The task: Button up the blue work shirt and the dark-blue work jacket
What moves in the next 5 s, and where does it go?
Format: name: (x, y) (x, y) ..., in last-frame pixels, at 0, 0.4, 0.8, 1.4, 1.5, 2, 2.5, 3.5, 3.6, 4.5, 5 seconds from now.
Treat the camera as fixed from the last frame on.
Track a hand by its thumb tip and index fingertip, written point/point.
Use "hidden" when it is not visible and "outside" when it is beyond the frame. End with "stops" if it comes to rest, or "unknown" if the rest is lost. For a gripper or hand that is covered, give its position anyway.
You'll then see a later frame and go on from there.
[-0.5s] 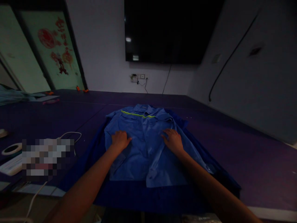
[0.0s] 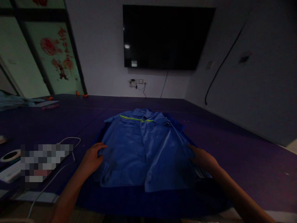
blue work shirt with neon-yellow chest stripe: (145, 142) (146, 147) (145, 153) (144, 152) (143, 150) (146, 147) (146, 148) stops
left hand: (100, 156)/(108, 147) (88, 151)/(96, 142) (80, 178)/(88, 177) (139, 126)/(141, 126) (139, 125)/(141, 122) (142, 125)/(144, 124) (141, 123)/(143, 122) stops
right hand: (191, 157)/(186, 145) (211, 152)/(200, 149) (216, 178)/(206, 167) (141, 125)/(142, 127) (143, 125)/(142, 125) (146, 122)/(144, 122) unknown

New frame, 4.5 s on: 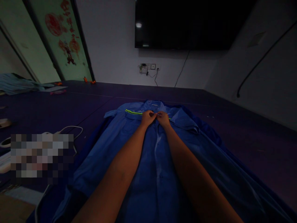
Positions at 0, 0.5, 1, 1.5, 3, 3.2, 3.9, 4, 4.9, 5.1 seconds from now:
left hand: (155, 114)/(155, 115) (152, 114)/(154, 114) (151, 114)/(152, 113) (152, 114)/(153, 113) (152, 116)/(153, 114) (152, 115)/(153, 114) (151, 119)/(152, 112) (151, 122)/(151, 114) (152, 130)/(156, 126) (154, 130)/(156, 129)
right hand: (157, 116)/(155, 116) (155, 116)/(154, 116) (154, 116)/(154, 116) (154, 117)/(154, 116) (156, 115)/(154, 115) (156, 115)/(153, 116) (155, 124)/(152, 118) (155, 125)/(152, 120) (154, 127)/(154, 129) (158, 126)/(155, 129)

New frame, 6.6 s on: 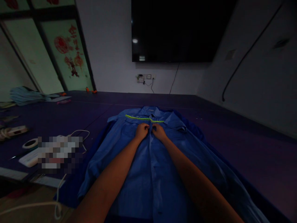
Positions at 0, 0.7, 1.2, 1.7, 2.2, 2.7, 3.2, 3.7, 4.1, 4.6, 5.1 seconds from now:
left hand: (147, 129)/(151, 127) (152, 128)/(151, 128) (149, 127)/(148, 131) (148, 128)/(148, 131) (148, 127)/(148, 130) (149, 128)/(149, 130) (148, 128)/(148, 130) (148, 130)/(148, 131) (148, 130)/(148, 130) (146, 133)/(148, 134) (148, 145)/(150, 144)
right hand: (153, 129)/(150, 128) (152, 129)/(150, 128) (151, 129)/(150, 129) (151, 129)/(150, 129) (151, 130)/(151, 130) (152, 128)/(150, 129) (152, 128)/(150, 129) (153, 129)/(151, 129) (153, 128)/(151, 129) (153, 136)/(149, 131) (151, 145)/(153, 145)

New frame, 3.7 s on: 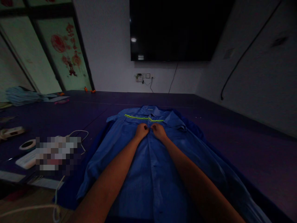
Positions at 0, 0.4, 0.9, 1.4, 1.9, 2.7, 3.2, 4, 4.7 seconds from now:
left hand: (148, 129)/(148, 130) (148, 129)/(148, 129) (146, 132)/(147, 133) (148, 145)/(150, 143) (149, 144)/(152, 146) (150, 142)/(152, 142) (149, 142)/(152, 142) (152, 143)/(151, 146) (150, 142)/(149, 146)
right hand: (152, 128)/(150, 129) (152, 127)/(150, 128) (152, 136)/(149, 130) (151, 144)/(153, 144) (155, 144)/(153, 146) (156, 139)/(152, 143) (156, 143)/(153, 141) (156, 145)/(153, 144) (155, 145)/(153, 144)

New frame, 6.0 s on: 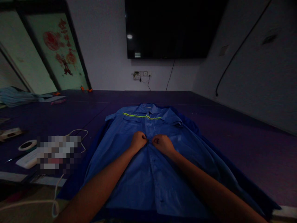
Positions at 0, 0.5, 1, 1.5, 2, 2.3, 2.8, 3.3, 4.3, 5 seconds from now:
left hand: (146, 140)/(147, 141) (146, 140)/(147, 141) (147, 141)/(147, 142) (147, 140)/(147, 141) (149, 142)/(148, 140) (148, 141)/(148, 140) (148, 137)/(147, 137) (147, 149)/(146, 147) (152, 157)/(148, 152) (150, 155)/(149, 152)
right hand: (155, 142)/(152, 143) (155, 142)/(152, 143) (155, 144)/(153, 145) (151, 140)/(153, 142) (151, 137)/(152, 140) (151, 137)/(152, 140) (152, 136)/(151, 137) (153, 161)/(158, 162) (157, 154)/(157, 153) (153, 153)/(155, 155)

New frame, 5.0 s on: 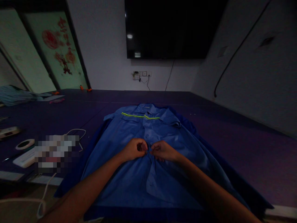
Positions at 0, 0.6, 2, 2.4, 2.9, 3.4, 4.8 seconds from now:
left hand: (147, 154)/(146, 152) (146, 154)/(145, 152) (144, 156)/(147, 156) (144, 155)/(148, 155) (145, 157)/(148, 157) (144, 156)/(147, 156) (145, 160)/(149, 161)
right hand: (150, 153)/(153, 155) (152, 155)/(150, 153) (151, 157)/(150, 156) (151, 156)/(151, 155) (151, 156)/(152, 156) (151, 160)/(152, 160) (151, 155)/(151, 158)

